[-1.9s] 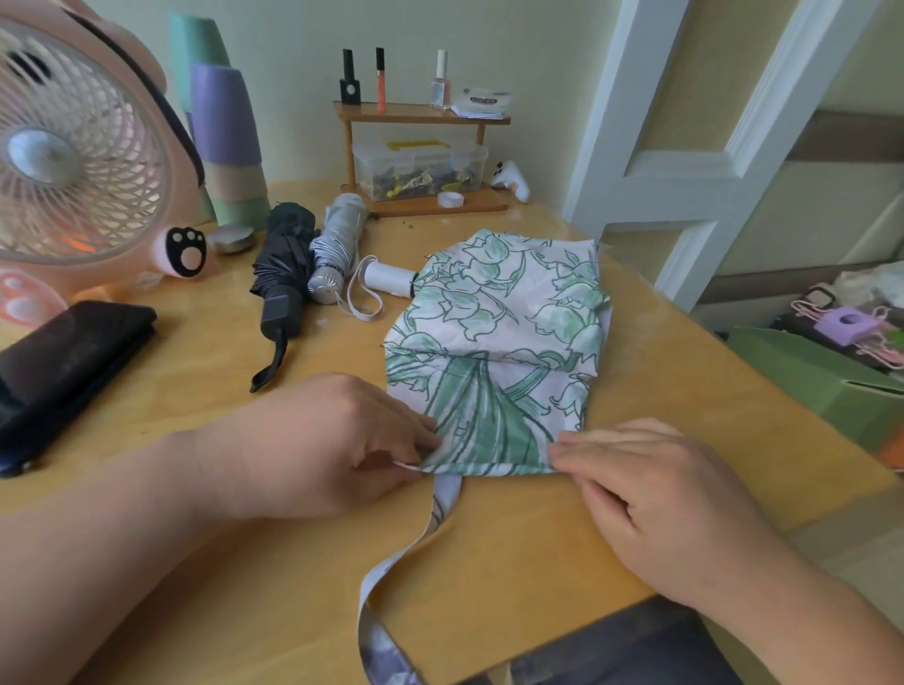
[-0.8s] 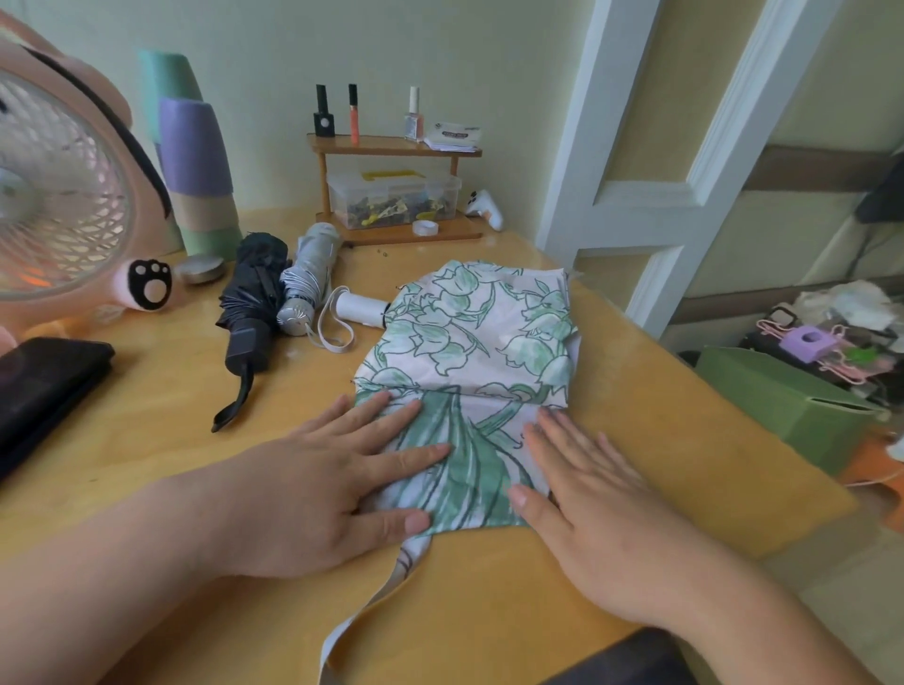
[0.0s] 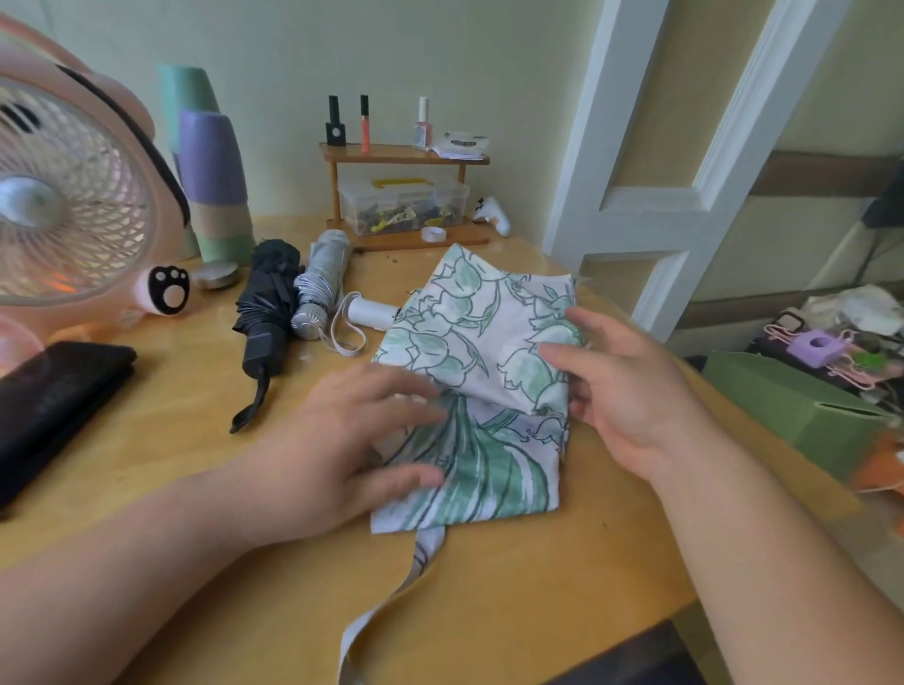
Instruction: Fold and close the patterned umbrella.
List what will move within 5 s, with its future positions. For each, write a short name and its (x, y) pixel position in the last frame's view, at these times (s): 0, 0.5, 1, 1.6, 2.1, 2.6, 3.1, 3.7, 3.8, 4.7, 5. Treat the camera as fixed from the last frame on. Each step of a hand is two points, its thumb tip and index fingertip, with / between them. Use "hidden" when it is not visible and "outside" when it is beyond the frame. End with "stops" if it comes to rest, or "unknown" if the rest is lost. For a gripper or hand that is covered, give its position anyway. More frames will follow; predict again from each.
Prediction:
white umbrella with green floral pattern: (477, 379) (478, 386) (479, 387) (490, 380) (473, 379) (479, 381) (483, 389) (486, 391) (486, 392) (499, 395) (497, 378)
left hand: (440, 471)/(449, 408) (435, 437)/(414, 343) (397, 400)/(399, 389) (420, 483)/(449, 419) (403, 440)/(407, 408) (405, 445)/(399, 397) (406, 470)/(395, 434) (410, 468)/(399, 434) (393, 469)/(393, 427) (506, 355)/(507, 346) (569, 470)/(570, 406)
right hand: (536, 350)/(558, 307) (518, 447)/(522, 406) (566, 438)/(567, 399) (552, 461)/(544, 432) (549, 472)/(536, 436) (562, 458)/(536, 435) (535, 483)/(526, 412) (560, 461)/(550, 410) (560, 461)/(552, 407) (534, 456)/(563, 495) (569, 470)/(622, 510)

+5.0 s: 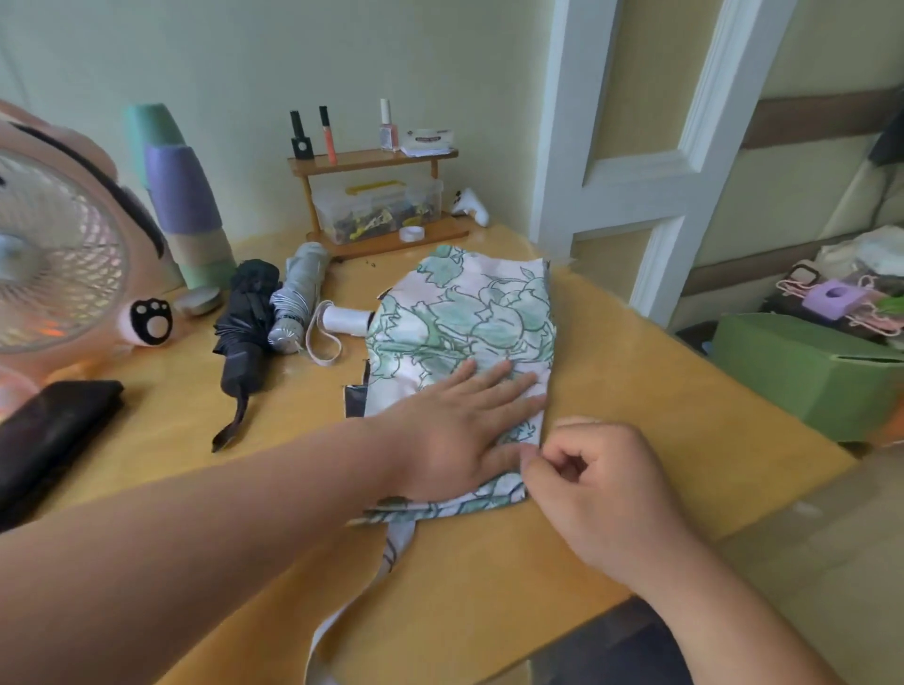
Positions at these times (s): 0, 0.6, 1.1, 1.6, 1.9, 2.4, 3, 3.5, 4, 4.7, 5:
white umbrella with green floral pattern: (459, 370) (461, 370) (455, 376) (458, 375) (458, 377) (440, 374) (448, 377) stops
left hand: (536, 452)/(543, 389) (500, 491)/(448, 384) (492, 447)/(480, 378) (506, 471)/(492, 383) (505, 474)/(455, 373) (499, 481)/(458, 394) (401, 413)/(367, 347) (392, 464)/(378, 382) (382, 459)/(385, 429) (384, 495)/(379, 465) (387, 499)/(386, 482)
right hand: (533, 453)/(586, 487) (468, 435)/(468, 375) (481, 467)/(486, 390) (533, 278)/(554, 271) (503, 286)/(511, 278) (507, 353)/(514, 339) (521, 420)/(540, 353) (529, 445)/(508, 412) (537, 431)/(509, 408) (522, 430)/(506, 425) (526, 439)/(510, 430)

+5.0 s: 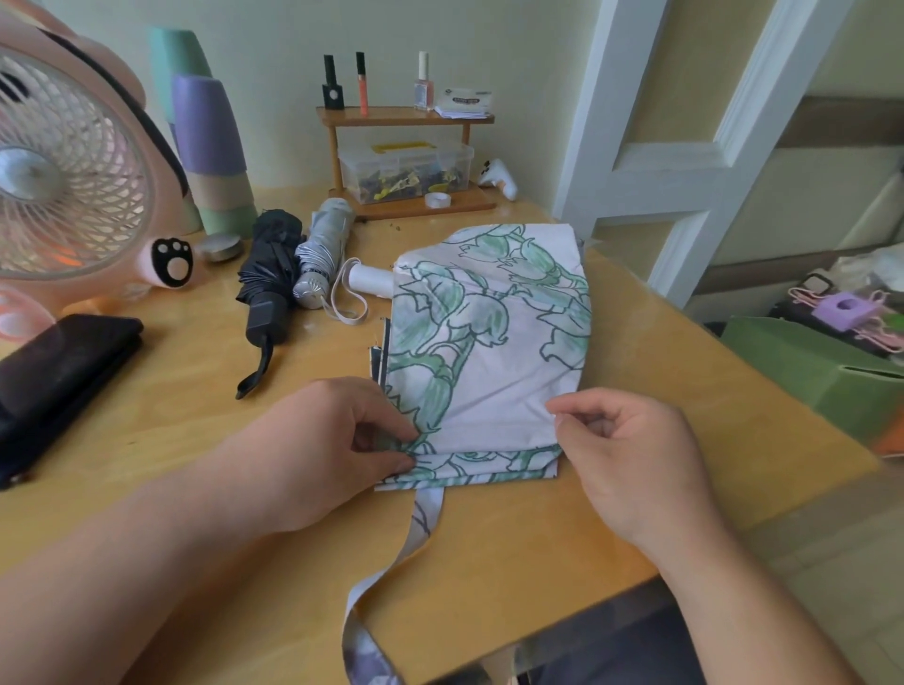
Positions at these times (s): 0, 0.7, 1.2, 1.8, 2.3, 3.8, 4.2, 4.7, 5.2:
white umbrella with green floral pattern: (483, 350) (490, 343) (494, 332) (486, 342) (486, 343) (497, 350) (495, 336) stops
left hand: (416, 462)/(417, 445) (530, 424)/(540, 353) (499, 412)/(506, 325) (469, 372)/(467, 321) (470, 374)/(454, 320) (517, 414)/(514, 341) (511, 418)/(510, 346) (505, 414)/(498, 365) (424, 330)/(382, 329)
right hand: (559, 415)/(545, 404) (550, 425)/(536, 415) (465, 371)/(479, 317) (488, 393)/(513, 339) (478, 380)/(492, 324) (563, 238)/(577, 214) (582, 219)/(602, 176) (564, 405)/(554, 352) (553, 418)/(542, 355)

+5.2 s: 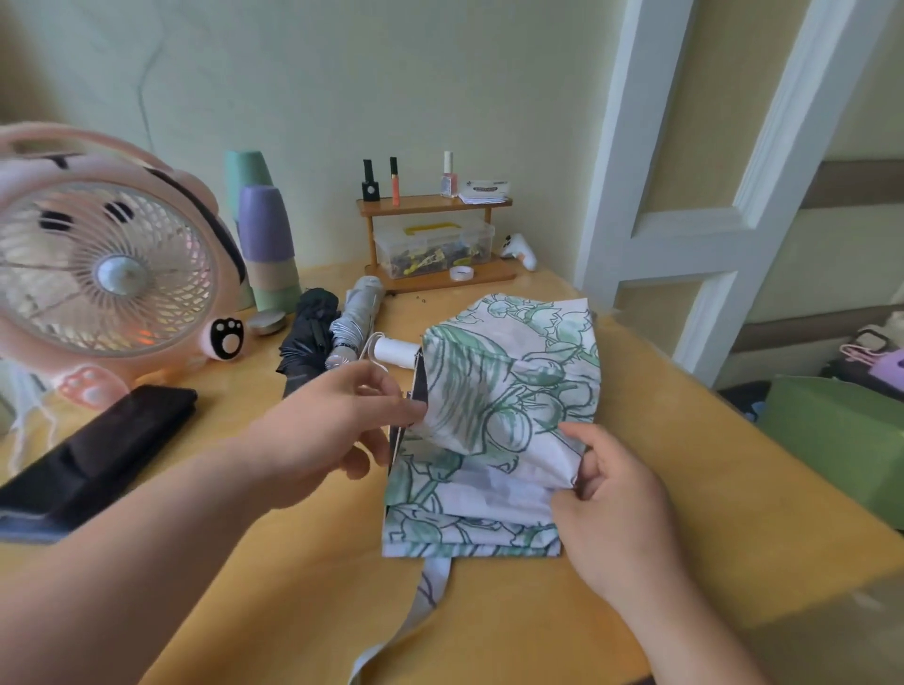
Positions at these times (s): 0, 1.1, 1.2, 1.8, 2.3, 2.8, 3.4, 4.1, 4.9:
left hand: (428, 410)/(394, 406) (413, 468)/(416, 466) (399, 489)/(436, 471) (523, 491)/(525, 421) (507, 491)/(501, 412) (492, 446)/(458, 387) (491, 454)/(498, 404) (495, 457)/(498, 403) (495, 457)/(496, 418)
right hand: (558, 492)/(544, 429) (555, 473)/(544, 445) (556, 472)/(545, 444) (532, 468)/(536, 429) (484, 464)/(532, 412) (490, 474)/(540, 412) (514, 465)/(527, 415) (568, 286)/(566, 299) (538, 420)/(545, 420)

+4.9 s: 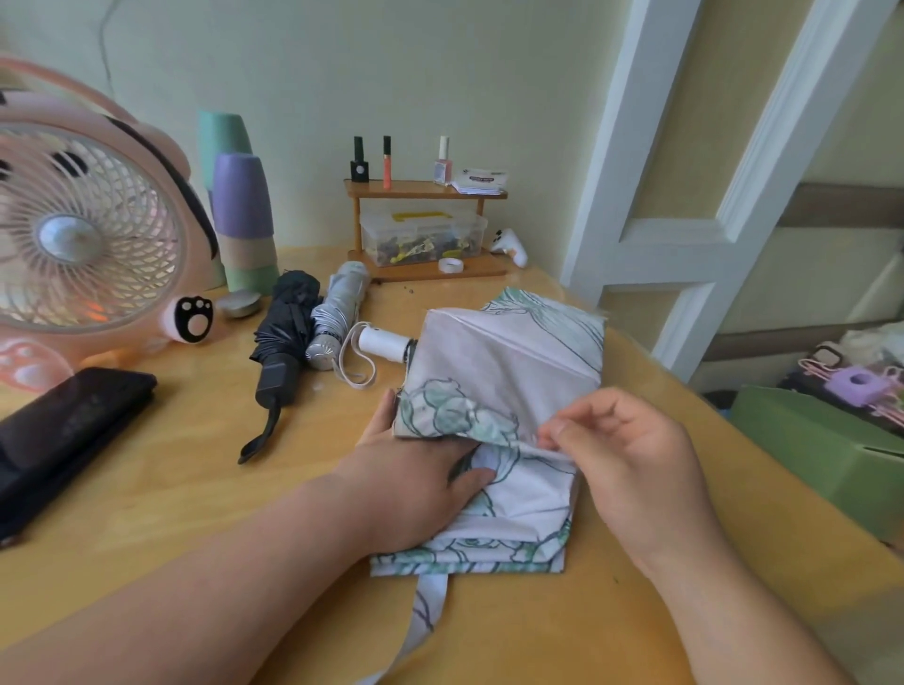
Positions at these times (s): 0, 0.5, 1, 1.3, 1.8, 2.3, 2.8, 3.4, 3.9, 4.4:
left hand: (494, 462)/(492, 420) (429, 380)/(441, 376) (442, 333)/(408, 311) (460, 405)/(418, 417) (422, 422)/(379, 451) (461, 489)/(478, 472) (461, 467)/(456, 468) (539, 433)/(537, 374) (552, 474)/(487, 358) (556, 487)/(499, 361)
right hand: (545, 425)/(554, 425) (554, 448)/(557, 450) (525, 479)/(524, 478) (526, 478)/(525, 476) (538, 459)/(535, 465) (517, 494)/(501, 490) (516, 496)/(498, 474) (525, 501)/(531, 517) (612, 426)/(611, 404) (644, 412)/(657, 371)

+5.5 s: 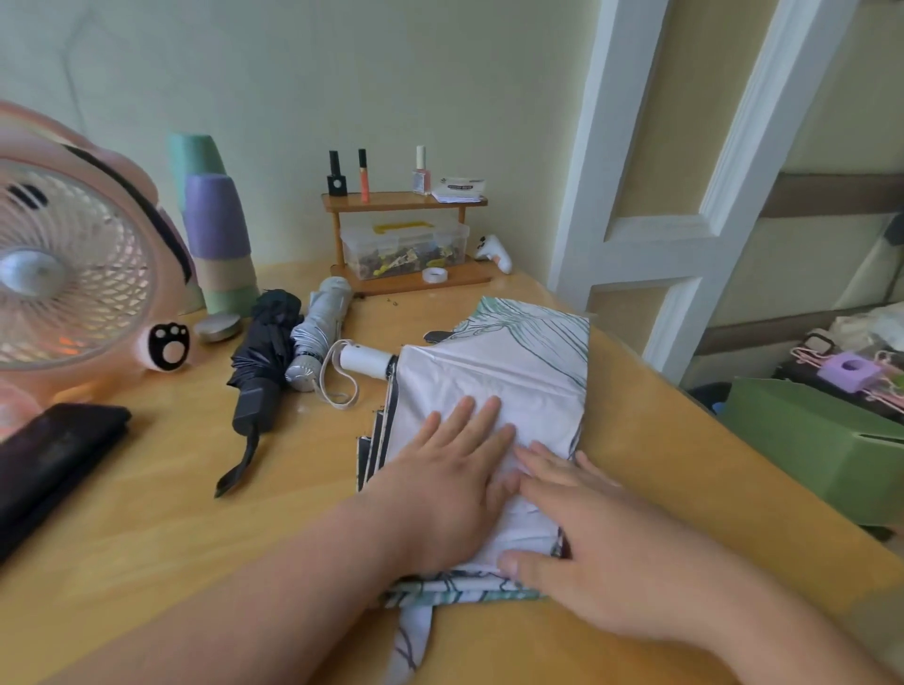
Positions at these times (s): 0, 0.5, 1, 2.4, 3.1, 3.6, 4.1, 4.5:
left hand: (511, 471)/(511, 412) (528, 495)/(492, 407) (526, 496)/(491, 412) (419, 371)/(380, 375) (425, 429)/(375, 465) (403, 429)/(365, 442) (477, 426)/(491, 412) (526, 467)/(501, 371)
right hand: (497, 544)/(497, 470) (585, 314)/(584, 316) (586, 329)/(586, 338) (541, 449)/(541, 426) (551, 469)/(533, 445) (542, 475)/(521, 449) (540, 474)/(525, 453) (547, 470)/(553, 399)

